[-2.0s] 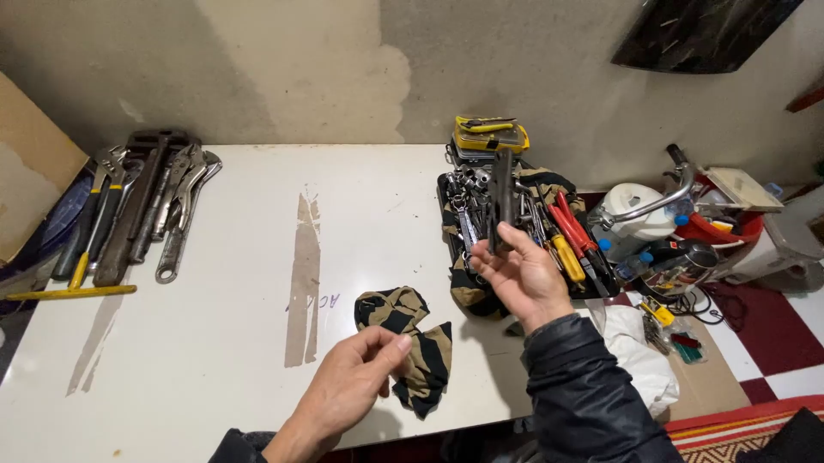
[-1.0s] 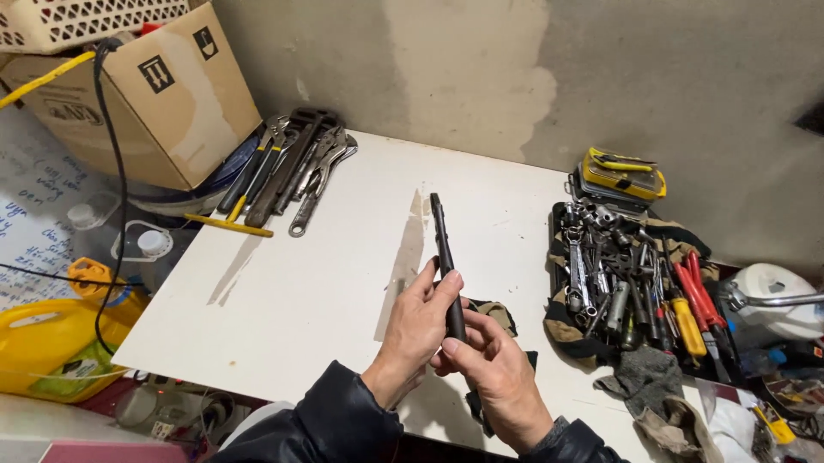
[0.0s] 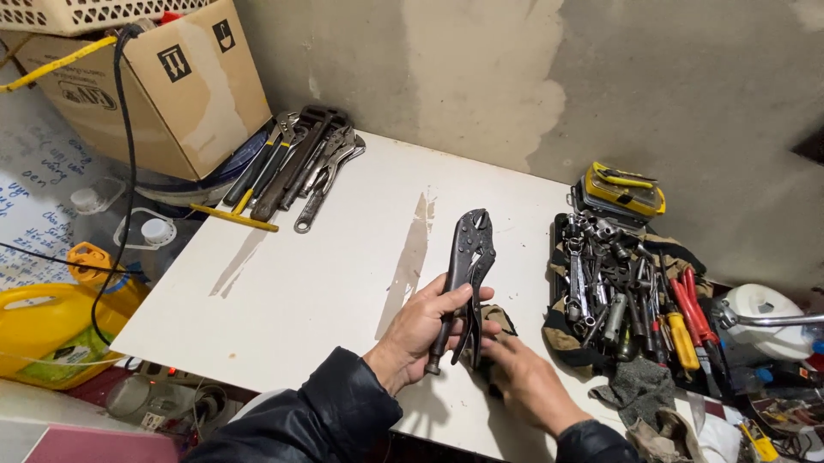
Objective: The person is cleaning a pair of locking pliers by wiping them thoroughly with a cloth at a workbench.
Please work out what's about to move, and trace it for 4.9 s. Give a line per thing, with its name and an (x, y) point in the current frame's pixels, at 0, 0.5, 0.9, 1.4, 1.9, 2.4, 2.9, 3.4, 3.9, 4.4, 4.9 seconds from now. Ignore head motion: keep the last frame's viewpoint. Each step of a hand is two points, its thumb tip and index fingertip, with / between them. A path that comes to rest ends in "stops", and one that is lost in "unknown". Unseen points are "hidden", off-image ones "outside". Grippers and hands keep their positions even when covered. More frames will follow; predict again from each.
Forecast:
black locking pliers: (465, 286) (461, 290) (479, 310) (480, 307) (484, 318) (478, 316) (466, 302) (449, 292) (422, 262) (421, 270) (422, 272)
black and tan striped cloth: (493, 345) (494, 317) (505, 280) (515, 272) (509, 272) (487, 300) (535, 290) (505, 329) (481, 338) (499, 324) (484, 362)
left hand: (468, 287)/(481, 282) (441, 261)/(478, 296) (461, 275)/(497, 321) (459, 275)/(507, 327) (471, 287)/(505, 313) (470, 280)/(514, 299) (457, 273)/(480, 299) (475, 315)/(461, 294) (446, 295)/(433, 259) (441, 276)/(432, 274) (442, 282)/(436, 278)
right hand: (501, 374)/(478, 339) (489, 353)/(491, 318) (499, 288)/(510, 275) (513, 269)/(522, 259) (506, 278)/(515, 267) (475, 316)/(468, 287) (574, 269)/(557, 265) (517, 296)/(503, 292) (501, 346)/(499, 323) (559, 297)/(538, 297) (486, 357)/(509, 308)

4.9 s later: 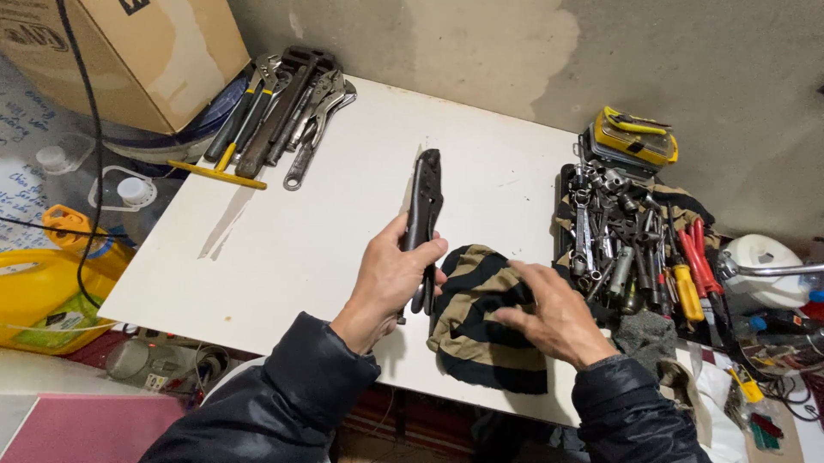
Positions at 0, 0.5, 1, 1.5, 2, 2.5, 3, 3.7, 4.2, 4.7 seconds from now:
black locking pliers: (422, 229) (435, 241) (465, 268) (462, 260) (477, 273) (496, 288) (490, 289) (483, 287) (479, 282) (477, 288)
black and tan striped cloth: (487, 319) (491, 296) (484, 263) (519, 268) (525, 254) (545, 239) (530, 242) (505, 256) stops
left hand: (444, 239)/(438, 235) (445, 222)/(448, 243) (451, 227)/(478, 274) (442, 222)/(485, 267) (466, 235)/(492, 283) (475, 249)/(504, 333) (481, 248)/(506, 295) (480, 250)/(509, 272) (500, 286)/(499, 284) (500, 306)/(506, 272)
right hand: (489, 314)/(512, 264) (522, 286)/(517, 273) (488, 265)/(488, 241) (512, 242)/(510, 213) (531, 234)/(543, 207) (543, 228)/(547, 212) (530, 236)/(529, 221) (520, 257)/(510, 238) (525, 261)/(507, 237) (526, 269)/(500, 241)

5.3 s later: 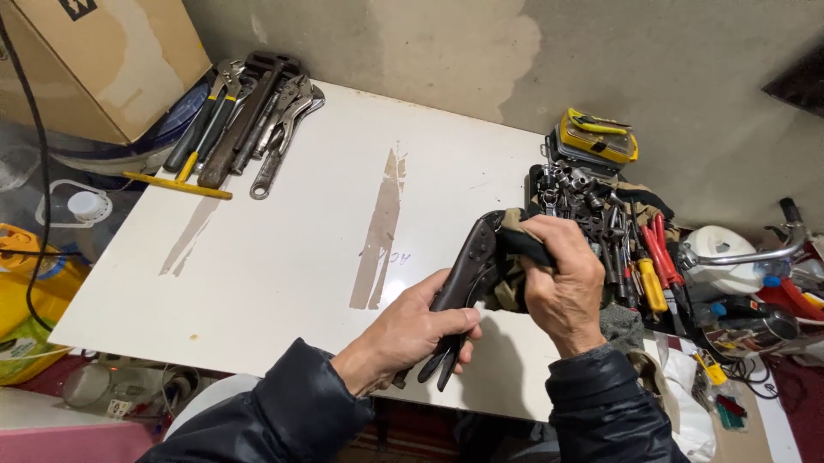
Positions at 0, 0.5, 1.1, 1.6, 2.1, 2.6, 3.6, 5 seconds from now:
black locking pliers: (463, 291) (462, 300) (446, 282) (447, 284) (444, 309) (449, 308) (451, 307) (461, 308)
black and tan striped cloth: (516, 255) (501, 255) (467, 307) (479, 296) (478, 280) (490, 270) (500, 260) (495, 255)
left hand: (479, 314)/(486, 290) (477, 324)/(483, 295) (437, 247)/(438, 293) (448, 260)/(461, 277) (468, 290)/(463, 300) (473, 299)/(464, 306) (477, 299)/(470, 302) (483, 305)/(474, 308)
right hand: (528, 248)/(518, 227) (504, 237)/(497, 224) (476, 317)/(452, 286) (487, 290)/(469, 278) (478, 279)/(474, 264) (491, 267)/(492, 243) (500, 252)/(500, 232) (497, 262)/(490, 232)

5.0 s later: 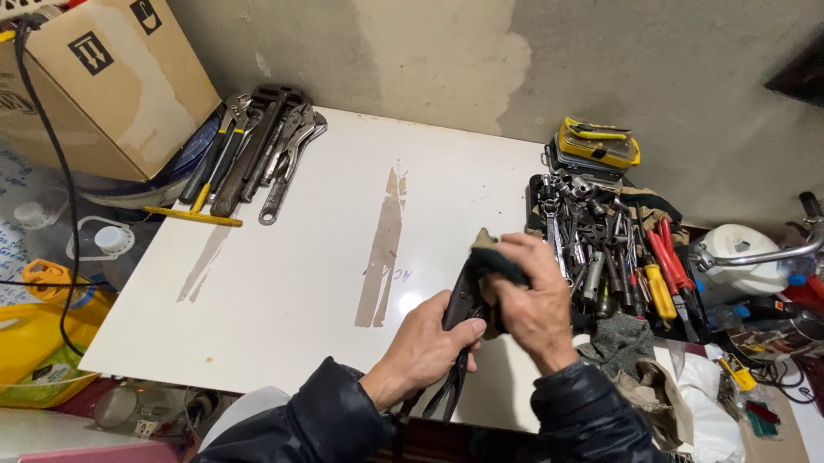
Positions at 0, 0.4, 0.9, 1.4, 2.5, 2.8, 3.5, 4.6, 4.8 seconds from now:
black and tan striped cloth: (493, 270) (500, 266) (489, 276) (490, 282) (479, 276) (490, 304) (503, 325) (498, 297) (504, 309)
left hand: (481, 321)/(473, 324) (482, 327)/(473, 331) (478, 322)/(467, 332) (477, 322)/(464, 330) (466, 320)/(460, 325) (473, 313)/(468, 314) (473, 310)/(464, 320) (471, 317)/(459, 325) (468, 309)/(457, 318)
right hand: (495, 277)/(487, 248) (504, 251)/(499, 240) (486, 267)/(484, 261) (493, 271)/(488, 254) (469, 287)/(477, 259) (494, 292)/(490, 279) (503, 290)/(493, 276) (499, 273)/(491, 258) (502, 282)/(494, 270)

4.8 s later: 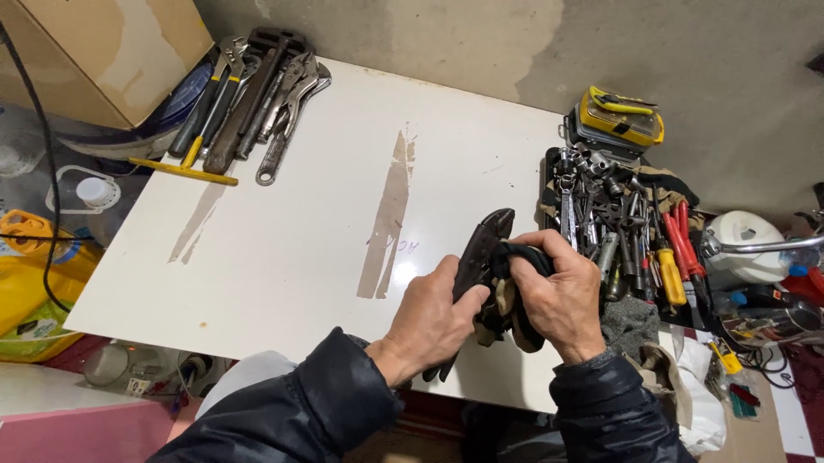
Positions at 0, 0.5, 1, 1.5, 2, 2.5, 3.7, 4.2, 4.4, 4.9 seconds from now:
black and tan striped cloth: (518, 288) (509, 275) (501, 265) (495, 259) (506, 276) (510, 304) (511, 306) (510, 305) (516, 294) (518, 287)
left hand: (479, 285)/(466, 294) (476, 300)/(466, 306) (470, 316)/(466, 310) (486, 291)/(466, 297) (480, 298)/(462, 303) (481, 287)/(471, 299) (481, 297)/(477, 307) (483, 298)/(479, 310) (493, 293)/(486, 304) (490, 293)/(484, 305)
right hand: (517, 260)/(510, 247) (514, 245)/(511, 225) (503, 247)/(501, 230) (483, 252)/(489, 232) (508, 247)/(501, 234) (513, 265)/(508, 251) (504, 258)/(503, 254) (505, 261)/(503, 259) (508, 263)/(507, 248) (517, 255)/(515, 246)

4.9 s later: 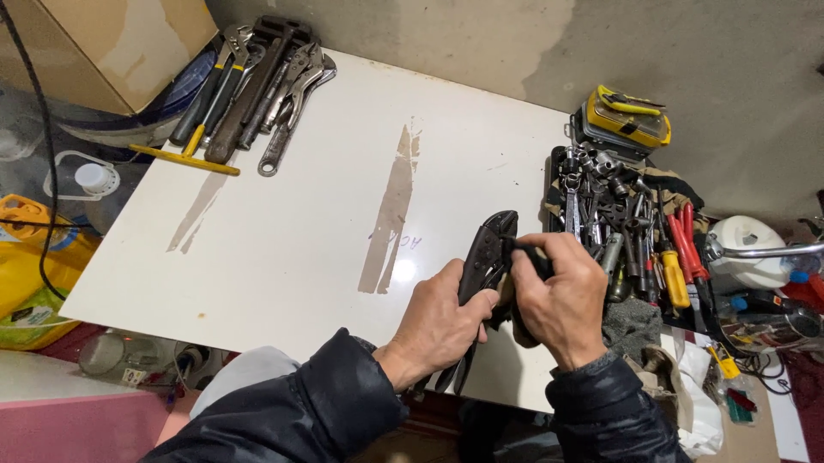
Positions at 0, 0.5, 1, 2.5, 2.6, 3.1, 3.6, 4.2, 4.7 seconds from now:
black and tan striped cloth: (521, 286) (530, 281) (527, 295) (516, 289) (527, 281) (524, 281) (543, 276) (523, 283) (526, 291)
right hand: (521, 254)/(520, 244) (531, 240)/(528, 233) (511, 253)/(511, 242) (516, 267)/(509, 258) (528, 257)/(521, 249) (526, 263)/(517, 258) (557, 248)/(550, 236) (518, 253)/(514, 244) (522, 260)/(519, 253)

